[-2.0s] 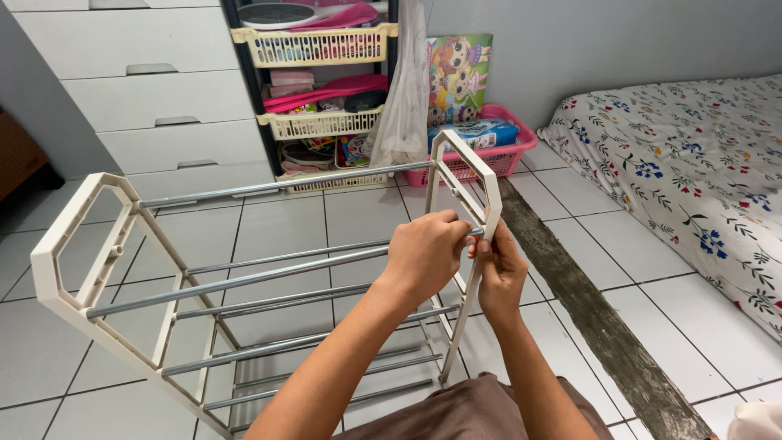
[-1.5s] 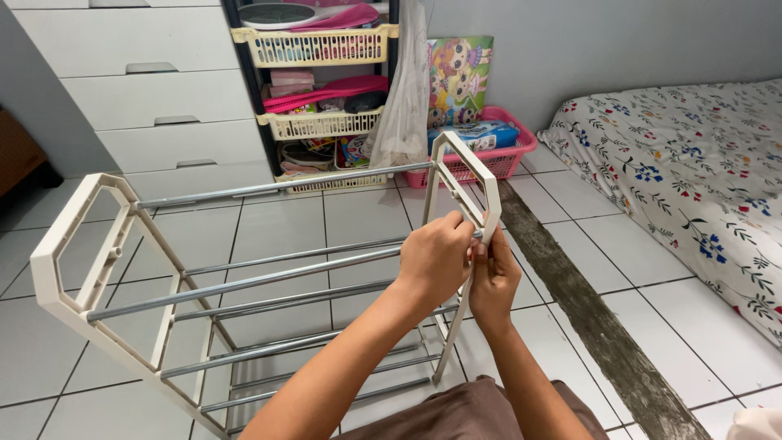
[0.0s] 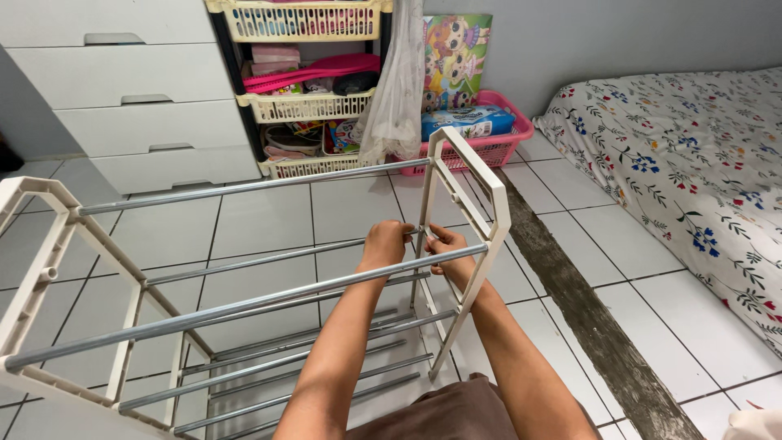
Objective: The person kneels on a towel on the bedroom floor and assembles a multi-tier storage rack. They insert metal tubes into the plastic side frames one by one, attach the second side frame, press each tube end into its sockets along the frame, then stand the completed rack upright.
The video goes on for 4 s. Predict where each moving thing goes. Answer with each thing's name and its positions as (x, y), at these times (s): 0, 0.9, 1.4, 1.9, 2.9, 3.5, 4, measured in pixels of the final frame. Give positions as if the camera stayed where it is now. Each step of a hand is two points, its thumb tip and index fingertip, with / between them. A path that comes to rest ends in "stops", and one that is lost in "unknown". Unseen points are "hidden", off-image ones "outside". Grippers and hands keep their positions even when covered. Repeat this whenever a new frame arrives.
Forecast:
left hand: (402, 236)/(414, 228) (408, 236)/(416, 232) (407, 237)/(416, 229) (412, 233)/(412, 229) (416, 275)/(416, 268) (424, 279)/(424, 270) (426, 278)/(426, 270)
right hand: (429, 237)/(428, 227) (426, 239)/(423, 227) (425, 239)/(419, 227) (427, 239)/(424, 227) (448, 265)/(439, 276) (445, 276)/(438, 267) (448, 272)/(439, 264)

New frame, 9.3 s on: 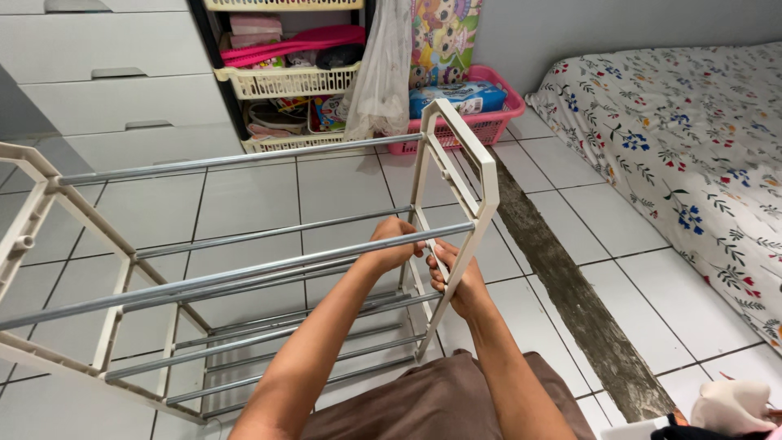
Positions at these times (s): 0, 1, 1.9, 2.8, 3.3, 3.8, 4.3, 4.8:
left hand: (425, 241)/(423, 241) (425, 301)/(429, 294) (440, 302)/(434, 296) (416, 250)/(421, 246) (420, 247)/(426, 245) (426, 245)/(425, 242) (424, 244)/(424, 247) (423, 245)/(425, 249)
right hand: (438, 249)/(426, 241) (450, 297)/(456, 263) (471, 294)/(457, 266) (441, 246)/(432, 238) (439, 248)/(431, 238) (440, 246)/(431, 241) stops

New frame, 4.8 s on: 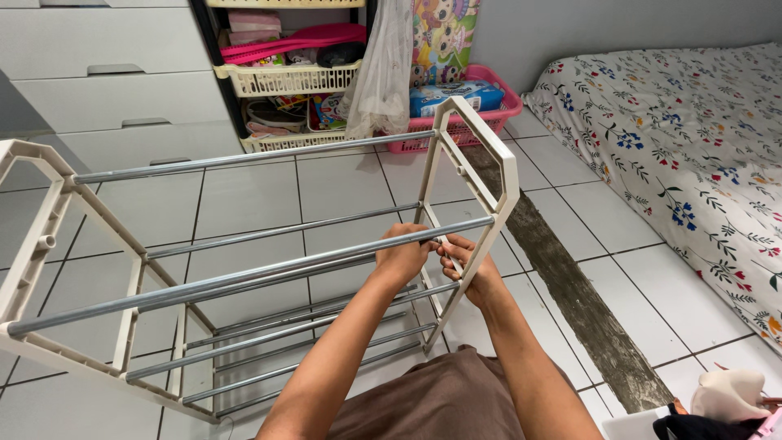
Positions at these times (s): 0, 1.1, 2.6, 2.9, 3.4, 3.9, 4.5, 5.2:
left hand: (430, 241)/(432, 245) (394, 197)/(398, 191) (410, 210)/(411, 197) (413, 213)/(410, 204) (436, 265)/(436, 257) (428, 263)/(429, 262) (433, 253)/(443, 248) (425, 256)/(437, 252)
right hand: (444, 244)/(436, 241) (452, 211)/(440, 217) (425, 209)/(418, 204) (428, 214)/(422, 207) (448, 250)/(443, 253) (450, 249)/(446, 257) (452, 249)/(444, 253) (451, 246)/(443, 248)

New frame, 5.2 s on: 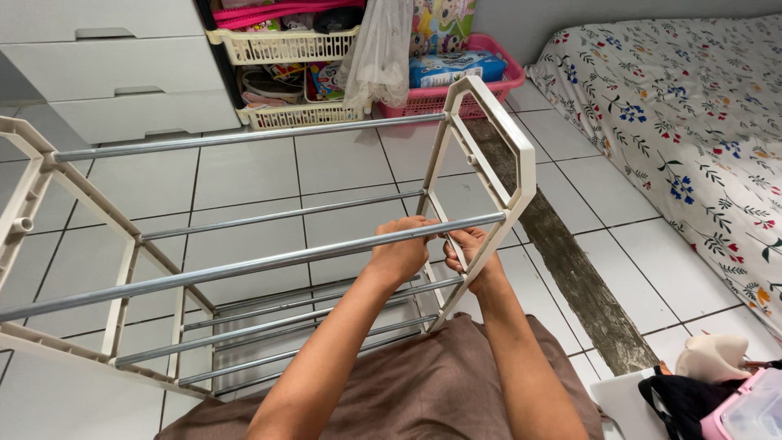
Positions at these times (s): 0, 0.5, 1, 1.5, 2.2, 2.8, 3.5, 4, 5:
white plastic side frame: (462, 207) (463, 208) (462, 208) (457, 196) (453, 193) (457, 199) (461, 202) stops
silver metal tube: (301, 277) (301, 277) (301, 277) (301, 277) (301, 277) (297, 237) (298, 239) (297, 245) (293, 252)
left hand: (425, 236)/(438, 232) (424, 238)/(430, 238) (421, 244)/(429, 241) (430, 223)/(436, 224) (370, 292)/(373, 281) (397, 240)/(398, 231) (397, 236)/(400, 232) stops
right hand: (452, 226)/(443, 227) (451, 227)/(442, 228) (448, 225)/(438, 227) (442, 215)/(437, 217) (427, 243)/(425, 239) (413, 229)/(407, 226) (412, 231)/(403, 228) stops

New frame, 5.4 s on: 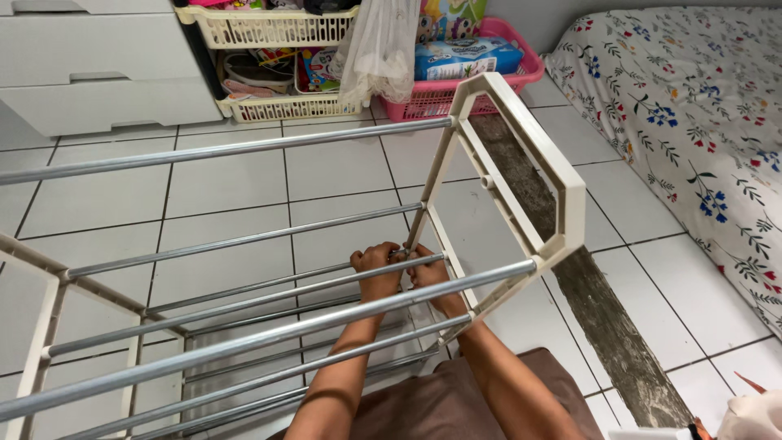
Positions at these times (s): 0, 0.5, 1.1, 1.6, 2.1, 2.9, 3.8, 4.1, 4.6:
white plastic side frame: (464, 224) (465, 217) (463, 214) (465, 216) (466, 216) (469, 219) (469, 206) (469, 214) (468, 214)
left hand: (402, 255)/(399, 253) (418, 303)/(420, 290) (416, 305)/(422, 296) (419, 301)/(423, 294) (421, 304)/(424, 296) (413, 308)/(418, 297) (437, 364)/(438, 331) (441, 348)/(440, 341) (433, 346)/(440, 336)
right hand: (410, 251)/(402, 247) (434, 294)/(431, 288) (431, 298)/(427, 287) (430, 301)/(426, 290) (431, 302)/(427, 290) (431, 306)/(428, 295) (447, 341)/(448, 323) (445, 342)/(446, 325) (450, 344)/(446, 325)

